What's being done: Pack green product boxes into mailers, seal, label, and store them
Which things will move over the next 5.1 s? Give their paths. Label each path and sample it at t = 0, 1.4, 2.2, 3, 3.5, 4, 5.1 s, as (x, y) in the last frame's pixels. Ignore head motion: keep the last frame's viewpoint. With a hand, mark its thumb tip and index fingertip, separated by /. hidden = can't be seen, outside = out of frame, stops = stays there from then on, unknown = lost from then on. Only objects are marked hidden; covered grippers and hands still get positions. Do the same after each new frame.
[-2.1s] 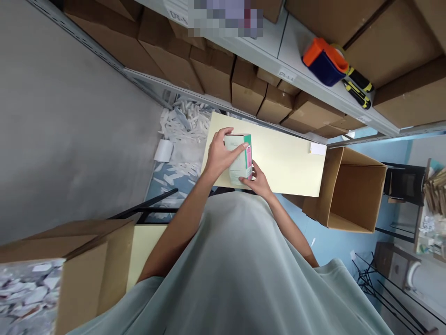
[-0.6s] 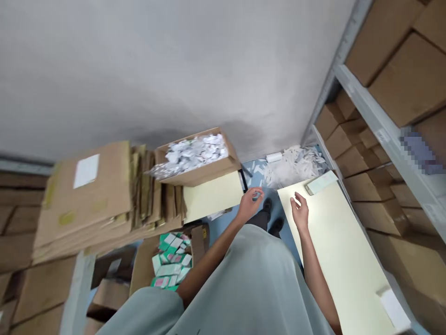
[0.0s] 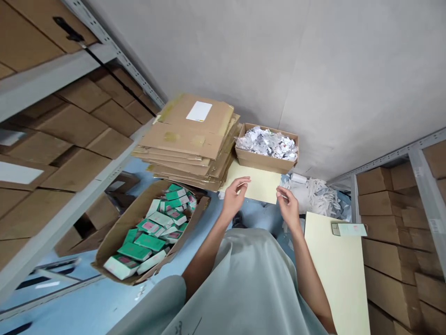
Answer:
small brown cardboard mailer box: hidden (226, 114) (400, 314) (385, 327) (396, 328) (392, 313) (398, 315)
left hand: (246, 183)/(250, 182) (220, 153)/(232, 154) (347, 253)/(343, 238) (363, 272)/(363, 270) (353, 273)/(360, 274) (352, 285)/(355, 279) (373, 277)/(379, 262)
right hand: (277, 192)/(275, 188) (307, 188)/(315, 191) outside outside outside (359, 309)/(359, 310) (372, 328)/(366, 327)

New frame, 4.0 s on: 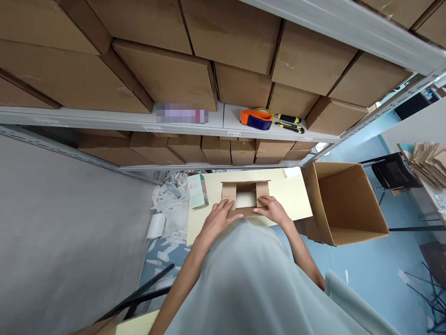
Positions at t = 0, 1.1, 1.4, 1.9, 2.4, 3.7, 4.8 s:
orange and blue tape dispenser: (257, 119) (257, 119) (257, 119) (257, 119) (257, 119) (251, 176) (254, 191)
left hand: (240, 214)/(236, 203) (231, 188)/(218, 176) (234, 188)/(228, 183) (237, 192)/(228, 187) (253, 146)/(243, 132) (243, 192)/(244, 187) (229, 206)/(235, 202)
right hand: (253, 209)/(255, 202) (262, 191)/(263, 192) (260, 188)/(262, 189) (263, 189)/(263, 191) (259, 135)/(262, 126) (243, 185)/(244, 182) (259, 199)/(260, 201)

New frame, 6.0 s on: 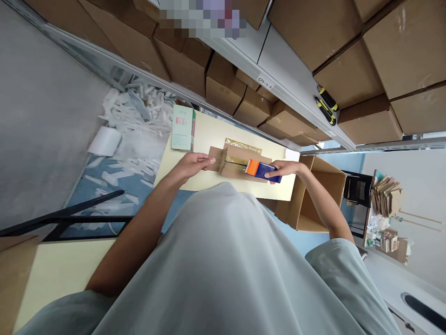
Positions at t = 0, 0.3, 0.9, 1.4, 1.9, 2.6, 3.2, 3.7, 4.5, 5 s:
small brown cardboard mailer box: (238, 161) (237, 161) (238, 161) (240, 163) (242, 165) (238, 166) (242, 167) (243, 168) (258, 169) (258, 169)
orange and blue tape dispenser: (263, 170) (260, 169) (258, 169) (261, 173) (276, 172) (285, 178) (288, 179) (282, 178) (295, 76) (290, 78)
left hand: (220, 160)/(213, 161) (219, 162)/(213, 161) (226, 160)/(223, 159) (232, 162)/(226, 161) (229, 160)/(224, 159) (225, 161)/(221, 159) (229, 163)/(226, 161) (230, 164)/(226, 162) (295, 107)/(301, 83) (265, 139)/(263, 122)
right hand: (265, 180)/(269, 181) (260, 178)/(267, 179) (255, 180)/(264, 180) (257, 181)/(266, 182) (273, 179)/(277, 181) (282, 184)/(286, 184) (289, 185)/(289, 183) (275, 184)/(274, 183) (302, 95)/(303, 84) (297, 104)/(305, 88)

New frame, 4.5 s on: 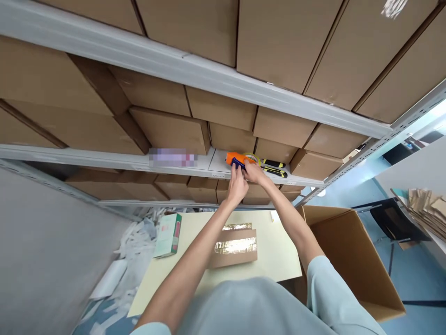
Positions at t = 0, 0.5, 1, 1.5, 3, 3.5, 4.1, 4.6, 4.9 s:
small brown cardboard mailer box: (233, 247) (233, 247) (236, 244) (236, 245) (229, 239) (226, 243) (229, 248) (230, 245) (232, 241)
left hand: (244, 179)/(241, 164) (231, 213)/(228, 200) (226, 251)/(215, 249) (219, 248)/(215, 253) (196, 230)/(205, 232) (203, 250)/(201, 250) (217, 264)/(205, 244) (221, 264)/(204, 240) (208, 254)/(205, 244)
right hand: (244, 170)/(244, 164) (243, 177)/(246, 165) (249, 242)/(258, 234) (258, 238)/(258, 232) (261, 228)/(253, 234) (245, 247)/(255, 237) (262, 244)/(259, 238) (251, 226)/(251, 226) (254, 216)/(252, 223)

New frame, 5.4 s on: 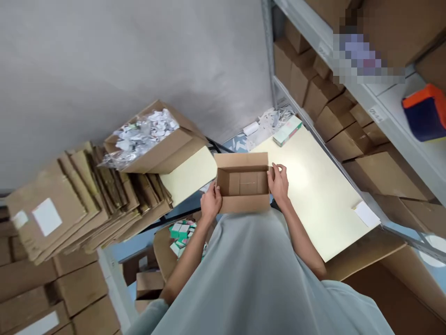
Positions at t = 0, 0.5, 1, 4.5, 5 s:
small brown cardboard mailer box: (242, 182) (179, 181) (162, 177) stops
crumpled printed paper scrap: hidden hidden hidden (240, 147) (237, 139)
left hand: (218, 188)/(217, 180) (161, 194)/(162, 187) (143, 183)/(146, 180) (240, 151)/(240, 152) (240, 144)/(239, 145)
right hand: (269, 172)/(270, 165) (203, 181)/(204, 174) (208, 161)/(211, 160) (241, 150)/(241, 151) unknown

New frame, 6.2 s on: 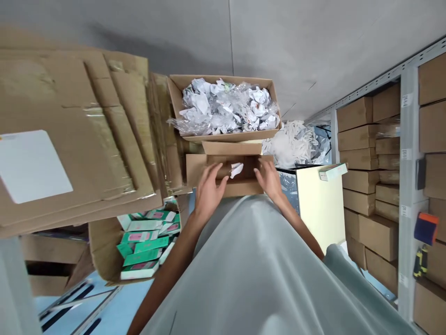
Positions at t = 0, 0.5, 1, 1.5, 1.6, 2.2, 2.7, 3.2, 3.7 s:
small brown cardboard mailer box: (232, 170) (233, 164) (235, 160) (232, 164) stops
crumpled white paper wad: hidden hidden hidden (199, 97) (196, 95) (230, 152) (217, 159) stops
left hand: (225, 177)/(222, 164) (210, 178)/(206, 164) (206, 145)/(203, 131) (205, 104)/(199, 95) (201, 101)/(199, 95) (224, 153)/(227, 145) (212, 157)/(211, 148) (189, 123)/(188, 110) (182, 115)/(183, 107)
right hand: (255, 169)/(256, 160) (262, 168)/(260, 158) (257, 130)/(253, 126) (240, 116)/(237, 109) (240, 116)/(237, 110) (229, 152)/(224, 141) (246, 155)/(240, 148) (244, 146)/(238, 140) (246, 141)/(241, 137)

